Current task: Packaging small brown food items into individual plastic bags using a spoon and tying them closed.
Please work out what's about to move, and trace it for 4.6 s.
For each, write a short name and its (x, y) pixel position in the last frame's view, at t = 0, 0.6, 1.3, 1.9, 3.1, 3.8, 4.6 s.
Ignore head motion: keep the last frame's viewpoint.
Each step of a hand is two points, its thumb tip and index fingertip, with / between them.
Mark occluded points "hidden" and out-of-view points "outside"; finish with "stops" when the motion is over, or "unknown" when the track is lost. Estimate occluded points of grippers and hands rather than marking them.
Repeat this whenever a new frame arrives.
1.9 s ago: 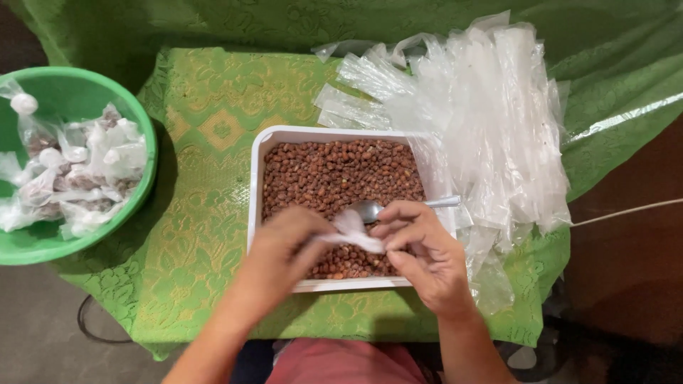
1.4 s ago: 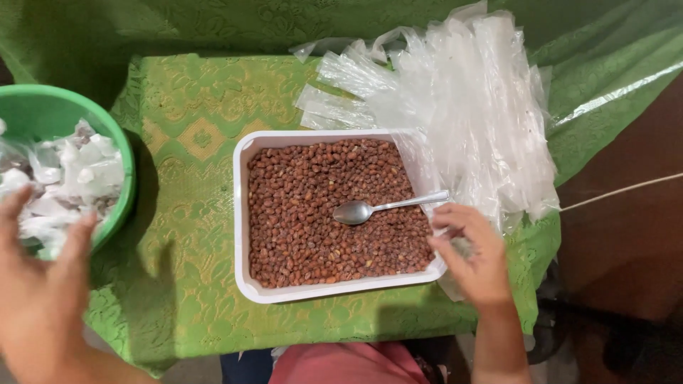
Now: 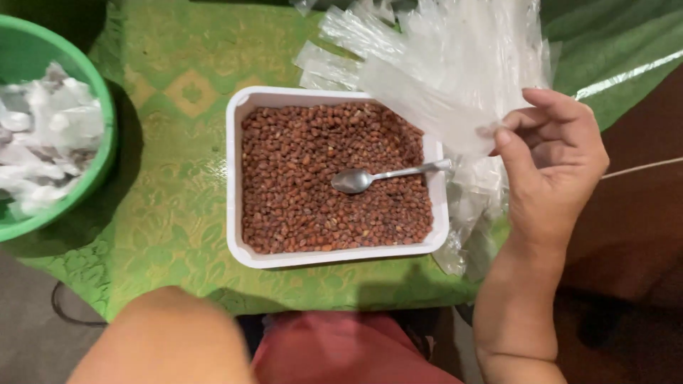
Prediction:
metal spoon: (386, 175) (386, 175) (391, 173) (421, 181) (416, 174) (371, 173) (431, 170)
narrow clear plastic bag: (432, 107) (386, 194) (298, 207) (309, 213) (321, 212) (308, 227) (325, 217)
left hand: (603, 313)/(681, 337) (375, 204)/(380, 184) (304, 197)/(304, 188) (297, 192)/(307, 194) (315, 217)/(330, 215) (293, 228)/(308, 206) (338, 218)/(342, 212)
right hand: (498, 124)/(527, 96) (441, 169)/(451, 126) (419, 172)/(409, 181) (462, 186)/(445, 175) (496, 213)/(481, 177) (396, 173)/(391, 170) (462, 176)/(468, 171)

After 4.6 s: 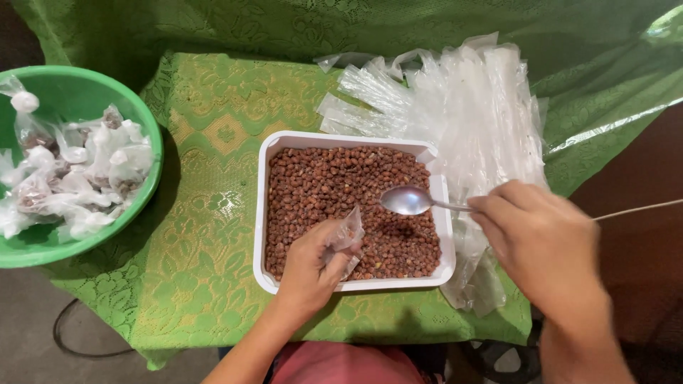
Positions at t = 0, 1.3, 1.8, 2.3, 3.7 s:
metal spoon: (440, 204) (403, 227) stops
narrow clear plastic bag: (345, 243) (390, 161) (427, 196) (405, 215) (361, 219)
left hand: (357, 244)/(359, 239) (357, 246)/(328, 185) (360, 223)/(390, 214) (361, 228)/(358, 226) (363, 222)/(366, 217)
right hand: (468, 210)/(473, 205) (434, 142)/(427, 138) (402, 209)/(409, 152) (453, 182)/(424, 198) (398, 221)/(403, 194)

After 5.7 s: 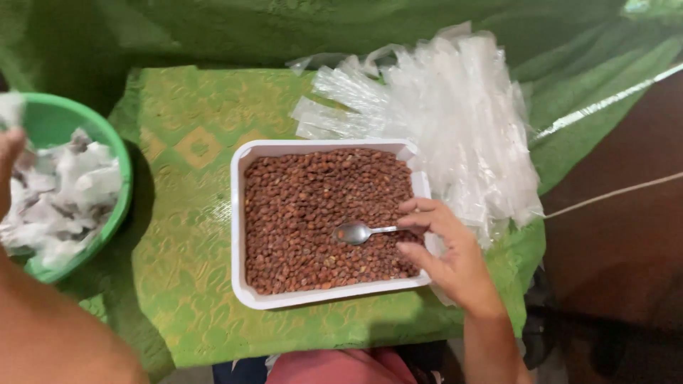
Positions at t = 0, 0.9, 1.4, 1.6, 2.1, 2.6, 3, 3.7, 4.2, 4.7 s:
metal spoon: (384, 229) (384, 229) (384, 229) (384, 229) (384, 229) (384, 229) (388, 228) (394, 235) (373, 222) (416, 209)
narrow clear plastic bag: hidden hidden hidden hidden (482, 196) (371, 318) (308, 219) (320, 213) (303, 241) (304, 227)
right hand: (405, 241)/(402, 222) (516, 188)/(517, 165) (538, 197)/(538, 177) (512, 195)/(522, 184) (492, 213)/(486, 207) (377, 291)/(374, 274) (410, 240)/(405, 222) (431, 237)/(419, 233) (403, 200)/(386, 206) (485, 190)/(472, 198)

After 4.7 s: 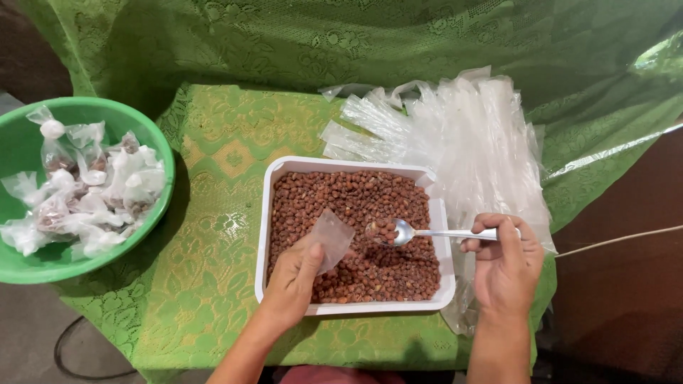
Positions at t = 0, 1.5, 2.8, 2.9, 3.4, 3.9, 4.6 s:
metal spoon: (432, 233) (469, 240) (409, 234) stops
narrow clear plastic bag: (326, 241) (352, 269) (360, 267) (374, 264) (401, 245) (391, 253) (378, 321)
left hand: (318, 246)/(345, 268) (336, 263)/(328, 286) (362, 280)/(372, 272) (366, 279)/(372, 263) (382, 277)/(394, 281) (381, 274)/(363, 278) (414, 331)/(397, 315)
right hand: (499, 219)/(486, 225) (571, 212)/(547, 225) (384, 272)/(372, 267) (402, 272)/(393, 267) (434, 233)/(419, 223) (424, 223)/(403, 243) (390, 274)/(391, 276)

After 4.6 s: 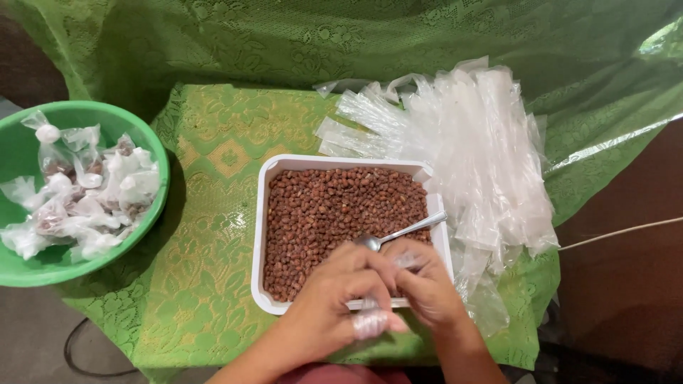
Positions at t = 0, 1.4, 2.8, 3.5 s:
narrow clear plastic bag: (371, 318) (353, 241) (57, 214) hidden
left hand: (404, 328)/(387, 312) (353, 248)/(353, 244) (80, 219)/(39, 203) (299, 258)/(292, 238)
right hand: (383, 271)/(384, 273) (359, 248)/(360, 243) (476, 238)/(477, 227) (545, 211)/(538, 190)

